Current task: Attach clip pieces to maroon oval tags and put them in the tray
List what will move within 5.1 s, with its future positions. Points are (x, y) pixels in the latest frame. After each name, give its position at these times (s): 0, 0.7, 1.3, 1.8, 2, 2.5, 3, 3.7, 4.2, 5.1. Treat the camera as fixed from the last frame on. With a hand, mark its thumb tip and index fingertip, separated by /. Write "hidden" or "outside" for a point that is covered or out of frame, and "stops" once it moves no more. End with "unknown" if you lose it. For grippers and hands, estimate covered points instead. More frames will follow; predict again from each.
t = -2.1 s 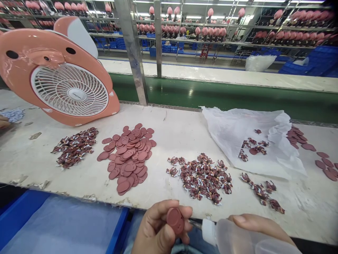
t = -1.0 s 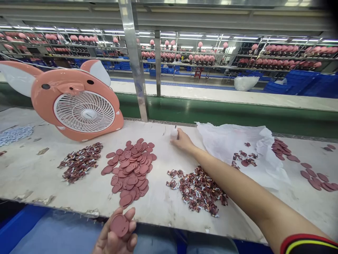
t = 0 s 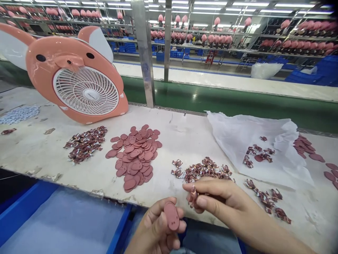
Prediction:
maroon oval tag: (171, 215) (179, 224) (178, 225) (177, 230) (177, 232) (181, 232) (180, 230) (180, 233) (178, 235) (170, 224)
maroon and white clip piece: (194, 198) (187, 222) (183, 230) (182, 237) (183, 239) (187, 240) (186, 232) (184, 234) (182, 236) (172, 220)
left hand: (168, 213)/(173, 201) (174, 221)/(181, 212) (174, 222)/(181, 212) (174, 227)/(181, 217) (176, 230)/(181, 218) (179, 231)/(186, 220) (178, 221)/(185, 219) (179, 228)/(182, 220) (178, 229)/(179, 223) (162, 218)/(172, 212)
right hand: (193, 198)/(180, 193) (185, 227)/(177, 231) (188, 230)/(176, 235) outside/(174, 240) outside/(173, 240) (192, 243)/(177, 248) (189, 237)/outside (189, 239)/outside (185, 243)/(171, 253) (186, 216)/(173, 207)

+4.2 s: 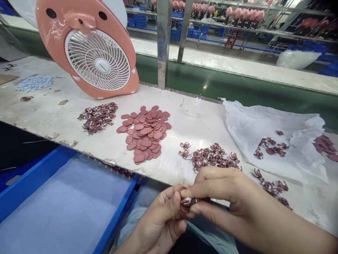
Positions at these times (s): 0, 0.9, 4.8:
maroon oval tag: (185, 201) (178, 192) hidden
maroon and white clip piece: (190, 202) (180, 189) hidden
left hand: (185, 196)/(186, 192) (171, 186)/(180, 182) unknown
right hand: (194, 207)/(181, 212) (198, 185)/(186, 175) (191, 114)/(205, 103)

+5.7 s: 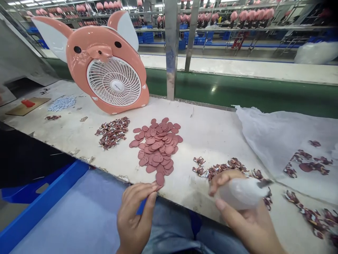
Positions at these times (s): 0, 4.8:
maroon oval tag: (160, 179) (183, 233)
left hand: (154, 196)/(158, 192) (181, 234)/(187, 217)

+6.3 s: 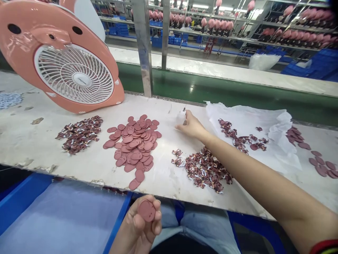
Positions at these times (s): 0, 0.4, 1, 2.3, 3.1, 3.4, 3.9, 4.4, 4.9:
maroon oval tag: (147, 210) (152, 205) (171, 205) (186, 217) (184, 217) stops
maroon and white clip piece: (178, 162) (176, 162) (193, 185) (195, 212) (190, 215) (190, 217) (189, 220) (189, 219) (188, 218)
left hand: (139, 213)/(149, 198) (146, 205)/(155, 194) (167, 202)/(173, 194) (179, 210)/(187, 218) (178, 210)/(184, 218) (179, 211)/(185, 216) (180, 211)/(184, 217) (182, 212)/(184, 216) (181, 209)/(183, 214)
right hand: (177, 121)/(180, 113) (176, 170)/(174, 167) (195, 181)/(189, 183) (198, 220)/(190, 213) (195, 221)/(190, 221) (197, 222)/(190, 225) (196, 225)/(191, 232) (195, 222)/(187, 223) (193, 220)/(185, 221)

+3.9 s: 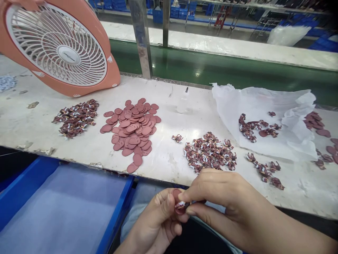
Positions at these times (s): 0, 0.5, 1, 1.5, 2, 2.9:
maroon oval tag: (178, 202) (179, 201) (178, 200) (176, 200) (173, 199) (165, 196)
maroon and white clip piece: (183, 205) (183, 203) (182, 201) (178, 203) (173, 202) (165, 197)
left hand: (175, 195)/(180, 200) (177, 196)/(179, 199) (177, 193)/(179, 197) (173, 193)/(176, 199) (170, 193)/(173, 197) (159, 187)/(170, 190)
right hand: (190, 210)/(184, 216) (189, 207)/(180, 208) (188, 205)/(178, 206) (184, 206)/(178, 210) (181, 205)/(171, 206) (178, 197)/(168, 189)

